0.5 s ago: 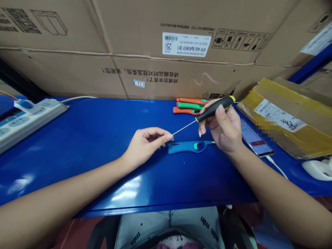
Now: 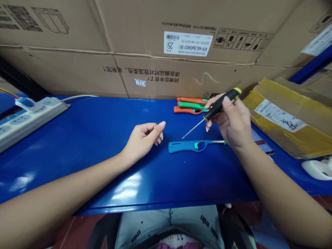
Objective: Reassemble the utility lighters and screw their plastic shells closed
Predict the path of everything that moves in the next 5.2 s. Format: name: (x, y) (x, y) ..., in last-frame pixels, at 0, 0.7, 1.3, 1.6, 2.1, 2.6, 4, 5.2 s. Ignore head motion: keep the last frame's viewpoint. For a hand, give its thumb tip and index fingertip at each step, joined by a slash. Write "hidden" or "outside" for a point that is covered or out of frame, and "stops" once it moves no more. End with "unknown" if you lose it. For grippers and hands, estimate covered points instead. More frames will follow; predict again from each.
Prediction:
black and yellow screwdriver: (216, 109) (192, 120) (186, 124) (187, 125) (184, 125) (182, 127) (187, 133) (188, 131)
tiny metal screw: (183, 138) (172, 145) (171, 148) (171, 148) (172, 148) (170, 149) hidden hidden
left hand: (167, 124)/(162, 140) (176, 155)/(178, 144) (178, 159)/(179, 147) stops
right hand: (223, 98)/(214, 104) (187, 112)/(188, 114) (183, 120)/(183, 119) (184, 120)/(182, 119) (180, 123)/(178, 121) (177, 127)/(175, 105) (179, 137)/(174, 121) (176, 139)/(171, 121)

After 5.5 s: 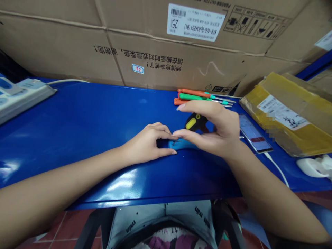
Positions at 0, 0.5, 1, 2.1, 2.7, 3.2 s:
black and yellow screwdriver: (194, 123) (191, 116) (191, 120) (192, 122) (191, 122) (187, 120)
right hand: (177, 135)/(174, 109) (188, 124)/(174, 95) (177, 135)/(175, 102) (180, 136)/(175, 110) (182, 130)/(172, 106) (184, 125)/(174, 104)

